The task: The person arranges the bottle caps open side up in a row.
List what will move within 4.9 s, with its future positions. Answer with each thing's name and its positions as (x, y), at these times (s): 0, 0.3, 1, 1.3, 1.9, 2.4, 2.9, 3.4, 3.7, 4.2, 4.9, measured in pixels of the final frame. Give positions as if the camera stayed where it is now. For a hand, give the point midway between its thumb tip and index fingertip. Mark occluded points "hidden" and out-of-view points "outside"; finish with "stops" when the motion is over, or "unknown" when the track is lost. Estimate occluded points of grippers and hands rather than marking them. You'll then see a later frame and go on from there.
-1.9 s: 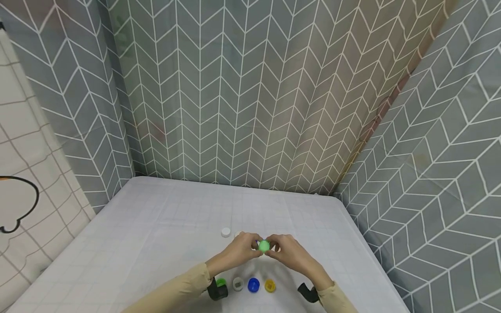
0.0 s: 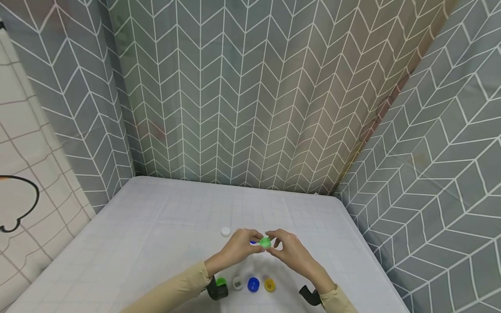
light green bottle cap: (265, 243) (268, 243) (283, 260) (285, 272) (285, 280) stops
left hand: (264, 247) (267, 250) (281, 267) (281, 280) (282, 288) (282, 287) (278, 272) (266, 249) (261, 242) (259, 242) (259, 249)
right hand: (264, 244) (268, 247) (281, 267) (284, 279) (287, 287) (285, 284) (275, 266) (270, 245) (266, 239) (263, 239) (264, 247)

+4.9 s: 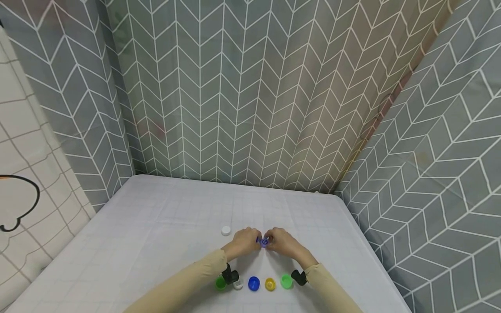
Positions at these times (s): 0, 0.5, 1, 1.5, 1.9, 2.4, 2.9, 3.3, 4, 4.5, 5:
translucent lavender-blue bottle cap: (265, 242) (264, 244) (265, 241) (267, 239) (268, 242) (268, 236) (268, 238) (268, 237) (292, 250) (301, 271) (300, 281)
left hand: (259, 248) (260, 250) (261, 246) (264, 243) (265, 245) (264, 241) (264, 242) (266, 241) (288, 257) (300, 280) (299, 286)
right hand: (264, 246) (263, 249) (264, 245) (266, 243) (266, 245) (267, 240) (266, 243) (267, 241) (290, 256) (301, 279) (300, 287)

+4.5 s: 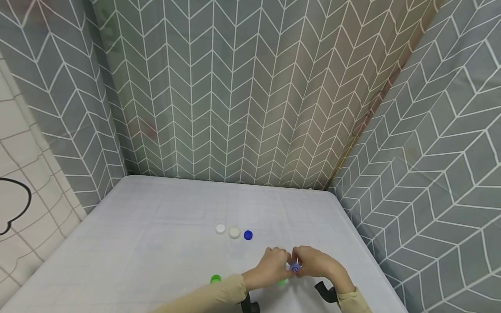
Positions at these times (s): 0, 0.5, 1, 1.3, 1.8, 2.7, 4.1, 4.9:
translucent lavender-blue bottle cap: (295, 267) (294, 276) stops
left hand: (294, 275) (294, 282) (292, 280) (293, 280) (279, 266) (243, 234) stops
right hand: (295, 274) (294, 283) (292, 280) (291, 278) (276, 261) (249, 233) (244, 239) (247, 237)

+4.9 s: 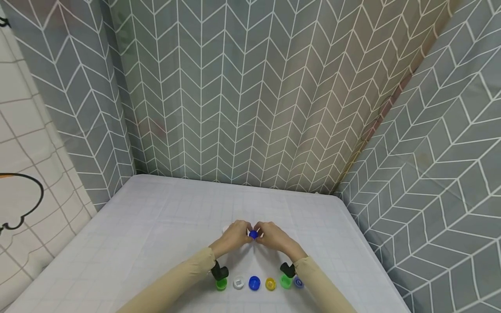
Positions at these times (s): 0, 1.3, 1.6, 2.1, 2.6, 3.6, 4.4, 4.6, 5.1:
small dark blue bottle cap: (254, 234) (262, 236) (264, 234) (261, 239) (262, 241) (300, 261) (313, 277) (311, 277) (309, 277)
left hand: (251, 239) (260, 242) (261, 241) (259, 244) (260, 246) (297, 268) (309, 283) stops
right hand: (253, 239) (261, 240) (262, 241) (261, 243) (262, 244) (301, 268) (313, 284) (310, 283) (309, 282)

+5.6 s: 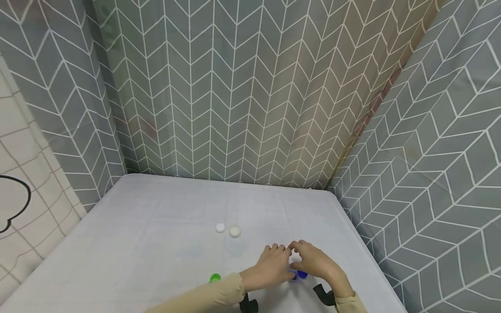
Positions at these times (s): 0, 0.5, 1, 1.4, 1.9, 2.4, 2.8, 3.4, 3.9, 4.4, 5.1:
large off-white bottle cap: (235, 231) (235, 231) (235, 231) (235, 231) (235, 231) (234, 230) (233, 231) (235, 230) (239, 230) (244, 234) (246, 231)
left hand: (291, 270) (266, 252) (236, 236) (222, 228) (223, 227) (225, 234) (227, 237) (231, 236) (235, 236) (240, 240) (243, 236)
right hand: (289, 264) (269, 249) (250, 240) (239, 231) (232, 229) (233, 235) (233, 236) (235, 236) (239, 236) (242, 238) (245, 235)

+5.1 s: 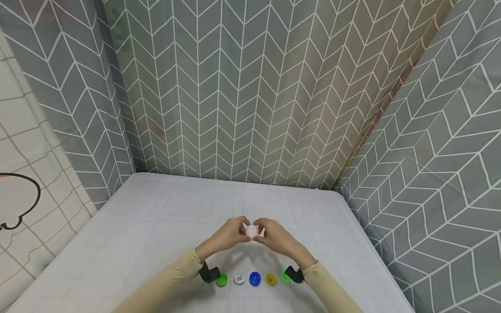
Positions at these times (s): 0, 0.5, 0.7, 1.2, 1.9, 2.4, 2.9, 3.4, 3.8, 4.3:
large off-white bottle cap: (252, 230) (253, 229) (255, 230) (254, 230) (275, 238) (302, 253) (321, 268) stops
left hand: (249, 235) (250, 234) (252, 232) (251, 233) (271, 243) (298, 260) (321, 275) (321, 277) stops
right hand: (251, 235) (252, 235) (252, 235) (253, 234) (274, 243) (303, 259) (326, 274) (327, 276) (327, 275) (318, 276)

